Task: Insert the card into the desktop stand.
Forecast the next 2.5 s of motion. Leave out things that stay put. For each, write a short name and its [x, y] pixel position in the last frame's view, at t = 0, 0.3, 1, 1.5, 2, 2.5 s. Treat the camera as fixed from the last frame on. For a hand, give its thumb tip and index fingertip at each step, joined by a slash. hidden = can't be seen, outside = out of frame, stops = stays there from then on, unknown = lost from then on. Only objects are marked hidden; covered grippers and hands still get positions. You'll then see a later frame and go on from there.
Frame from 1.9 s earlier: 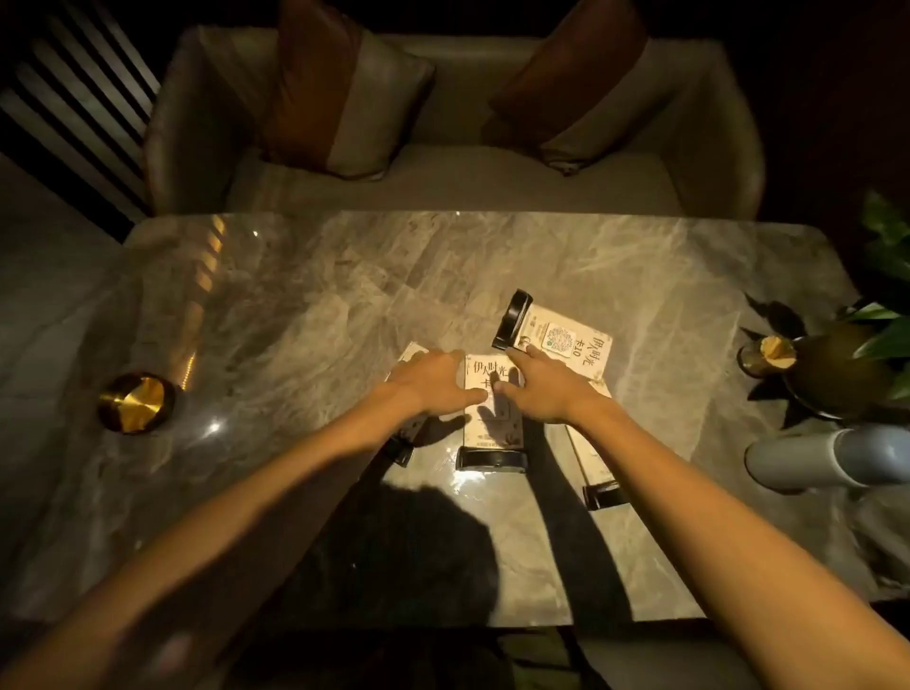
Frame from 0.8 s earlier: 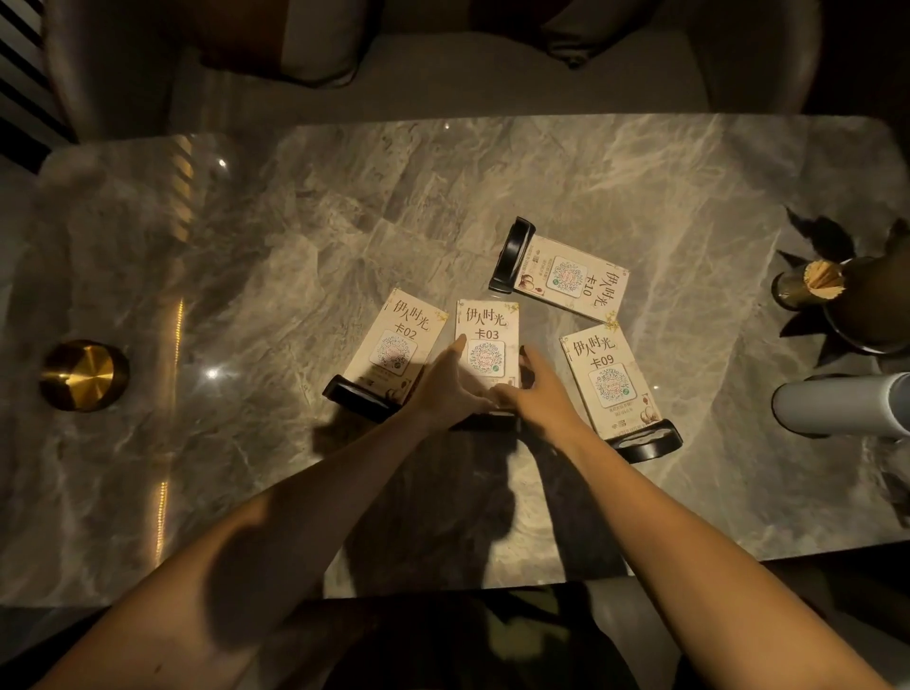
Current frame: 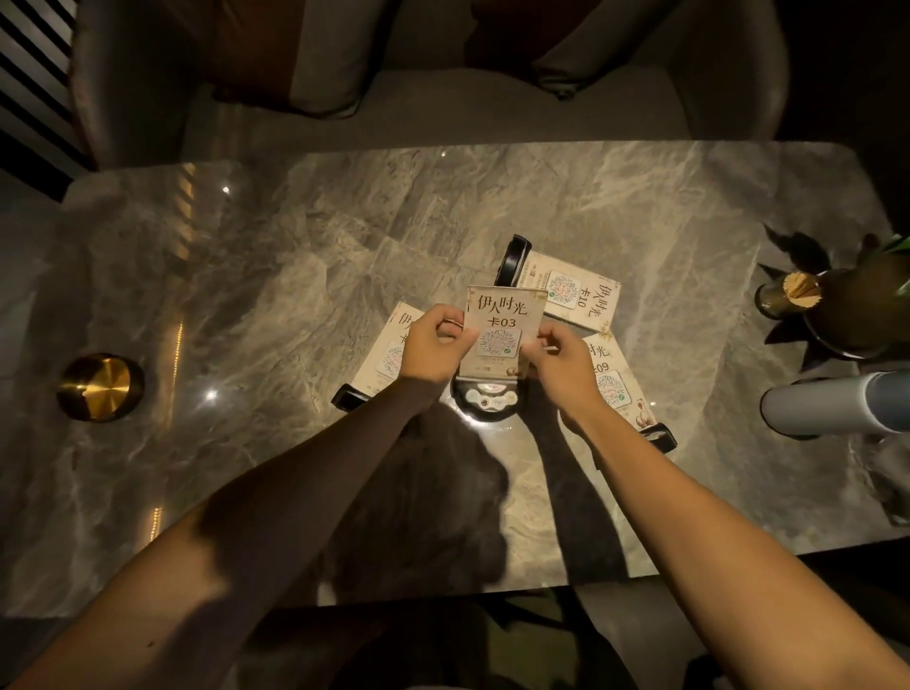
acrylic table stand with black base, card 09: [617, 393] [617, 393] [617, 393] [617, 393] [621, 394] [644, 372]
left hand: [472, 334]/[464, 330] [473, 337]/[467, 330] [526, 384]/[501, 395] [608, 358]/[590, 381] [593, 379]/[589, 389] [618, 362]/[618, 357]
right hand: [527, 345]/[522, 342] [524, 349]/[521, 343] [599, 341]/[585, 328] [722, 347]/[666, 361] [705, 350]/[651, 379] [674, 366]/[658, 361]

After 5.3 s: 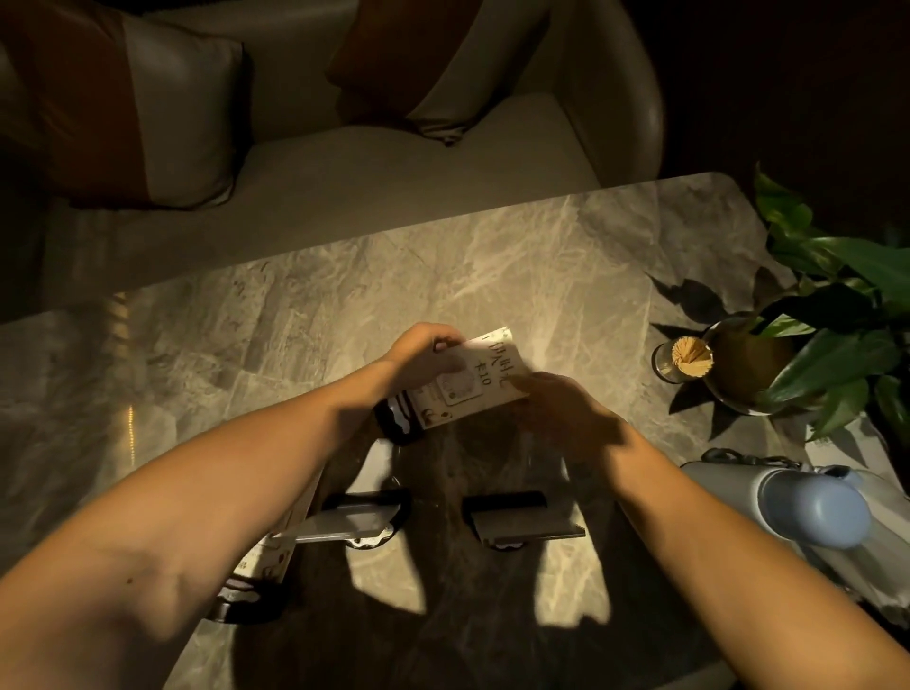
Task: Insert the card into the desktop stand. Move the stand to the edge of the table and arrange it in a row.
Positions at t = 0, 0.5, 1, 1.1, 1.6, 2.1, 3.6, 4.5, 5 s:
acrylic table stand with black base, card 10: [454, 387] [463, 346] [443, 360] stops
acrylic table stand with black base, card 02: [270, 551] [270, 551] [270, 551] [270, 551] [270, 551] [231, 553] [246, 583] [226, 593] [226, 593]
left hand: [462, 361]/[465, 351] [442, 351]/[433, 342] [408, 352]/[405, 341] [369, 334]/[383, 342] [114, 420]/[213, 426] [186, 542]/[190, 559] [219, 595]/[191, 597] [340, 524]/[334, 501] [492, 546]/[504, 525]
right hand: [533, 388]/[522, 388] [505, 339]/[502, 337] [496, 331]/[478, 337] [511, 317]/[482, 335] [305, 385]/[279, 388] [185, 555]/[198, 558] [289, 581]/[290, 582] [441, 561]/[436, 551] [576, 537]/[563, 518]

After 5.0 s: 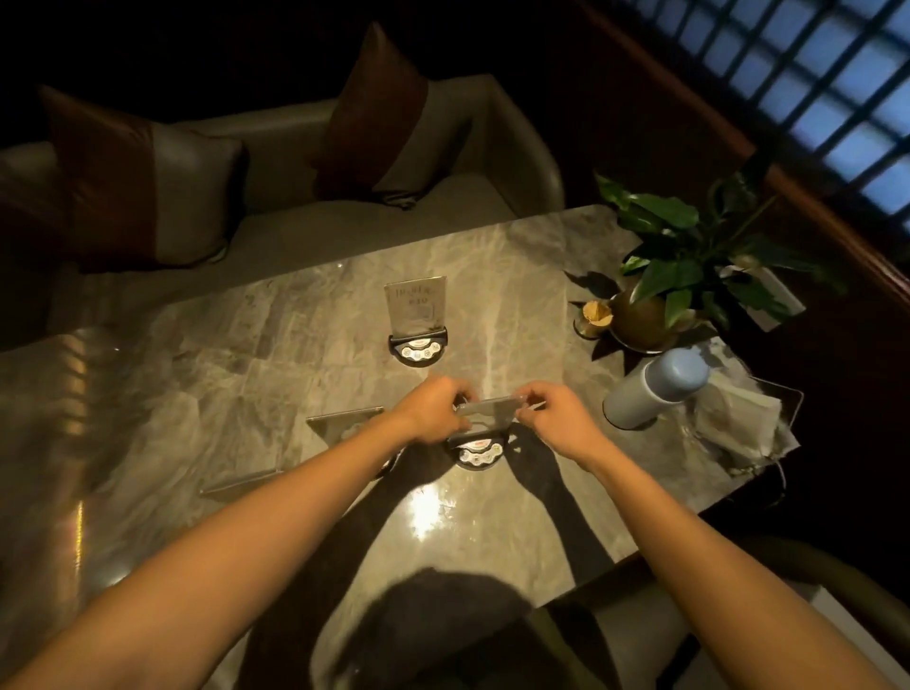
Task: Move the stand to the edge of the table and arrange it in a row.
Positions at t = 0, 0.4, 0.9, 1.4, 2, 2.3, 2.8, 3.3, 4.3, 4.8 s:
acrylic table stand with black base, card 09: [483, 428] [487, 393] [502, 324] [495, 279] [528, 191] [557, 184] [594, 189] [599, 193] [609, 190] [610, 188]
acrylic table stand with black base, card 10: [418, 319] [418, 319] [418, 319] [429, 308] [473, 204] [499, 213] [538, 206] [552, 202] [567, 203] [569, 201]
left hand: [466, 426]/[473, 412] [475, 372]/[475, 376] [490, 295]/[487, 282] [435, 269]/[437, 271] [488, 162]/[489, 158] [516, 169]/[516, 167] [558, 168]/[561, 168] [576, 163]/[579, 162] [586, 165]/[588, 165] [590, 165]/[592, 163]
right hand: [524, 413]/[514, 403] [519, 369]/[514, 368] [524, 293]/[520, 296] [517, 245]/[513, 250] [544, 149]/[537, 146] [584, 146]/[577, 145] [619, 151]/[608, 155] [628, 157]/[618, 159] [639, 151]/[628, 153] [639, 151]/[629, 151]

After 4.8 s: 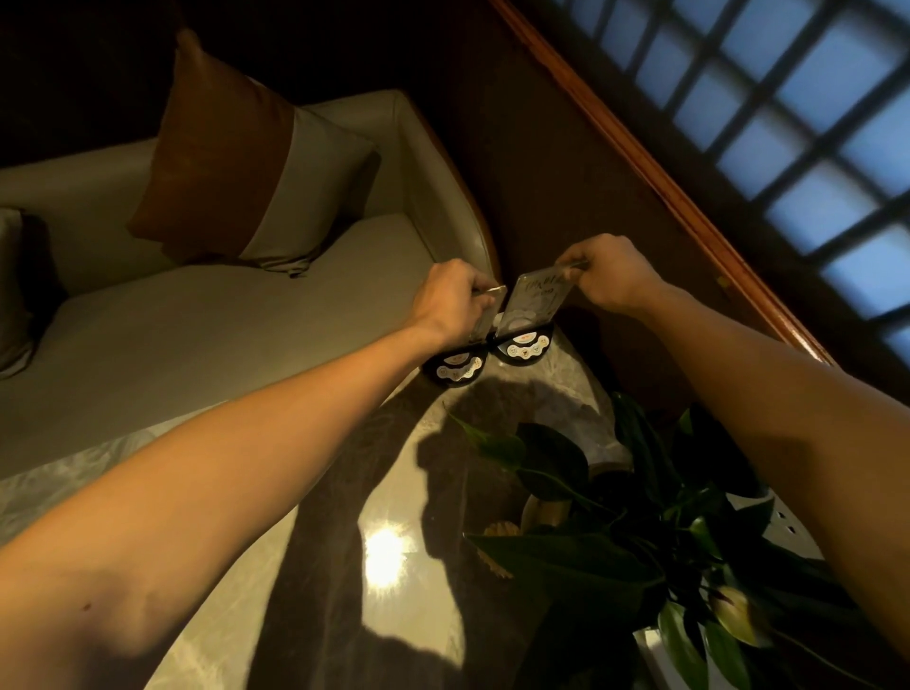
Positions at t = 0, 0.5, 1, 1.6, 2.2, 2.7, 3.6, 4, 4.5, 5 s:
left hand: [490, 296]/[496, 288] [488, 292]/[496, 285] [484, 288]/[490, 283] [490, 290]/[495, 281] [488, 289]/[495, 278] [483, 288]/[490, 276] [469, 293]/[484, 281] [470, 292]/[483, 281] [470, 294]/[483, 279] [470, 298]/[476, 266]

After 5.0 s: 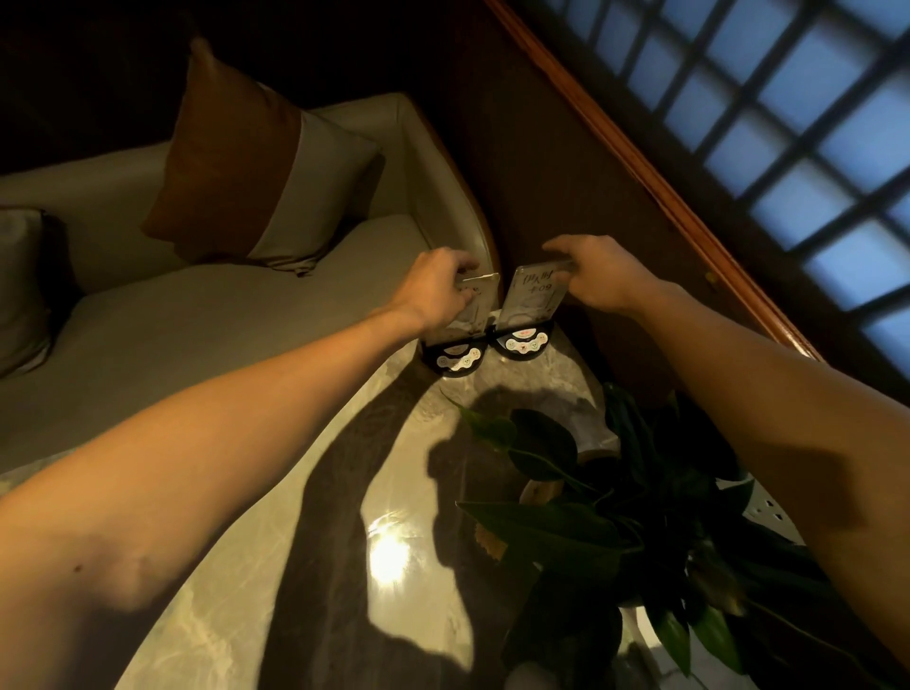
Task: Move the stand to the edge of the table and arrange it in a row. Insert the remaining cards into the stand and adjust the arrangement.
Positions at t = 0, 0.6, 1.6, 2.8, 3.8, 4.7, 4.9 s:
acrylic table stand with black base, card 03: hidden outside outside [145, 552] [373, 357] [376, 351] [377, 350]
left hand: [467, 292]/[473, 261] [387, 280]/[372, 216] outside outside [337, 338]/[337, 327] [346, 328]/[348, 316] [346, 327]/[347, 315]
right hand: [567, 276]/[548, 242] [504, 228]/[506, 165] outside [51, 556]/[59, 550] [392, 314]/[393, 307] [404, 306]/[405, 297] [405, 308]/[407, 301]

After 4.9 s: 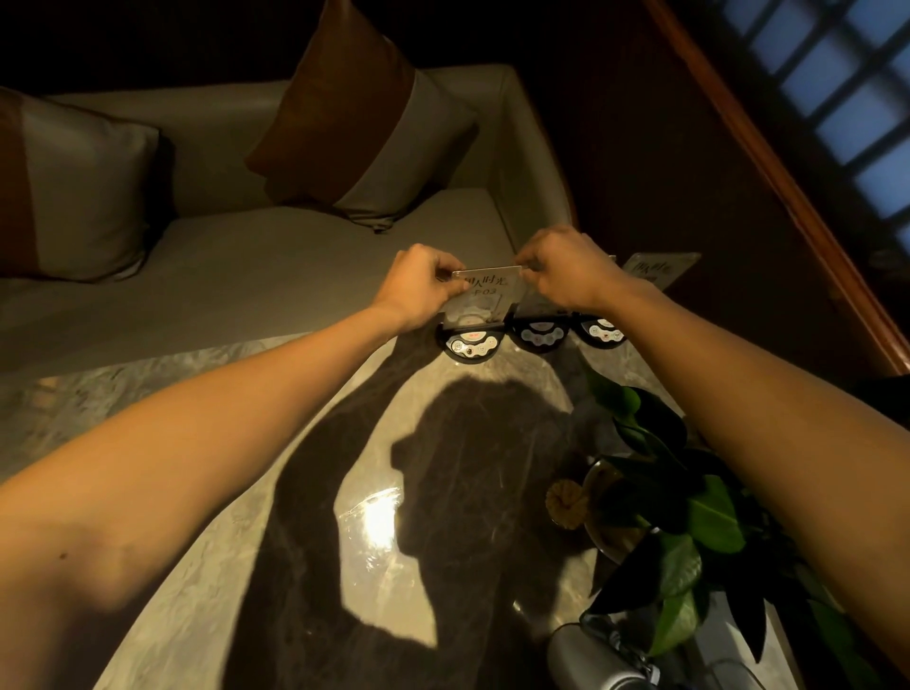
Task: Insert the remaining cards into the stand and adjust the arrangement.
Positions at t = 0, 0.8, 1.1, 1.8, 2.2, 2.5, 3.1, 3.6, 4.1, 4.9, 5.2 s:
acrylic table stand with black base, card 02: outside outside outside outside outside outside [20, 680] [237, 374] [364, 313] [389, 328] [390, 328]
left hand: [465, 283]/[464, 272] [395, 291]/[378, 238] [205, 350]/[182, 236] outside outside outside outside [110, 350]/[130, 367] [324, 291]/[326, 299] [359, 305]/[365, 309] [357, 302]/[366, 300]
right hand: [521, 274]/[519, 269] [476, 251]/[477, 191] [300, 274]/[330, 158] outside outside outside outside [224, 307]/[236, 312] [391, 267]/[392, 261] [416, 283]/[421, 273] [416, 284]/[419, 274]

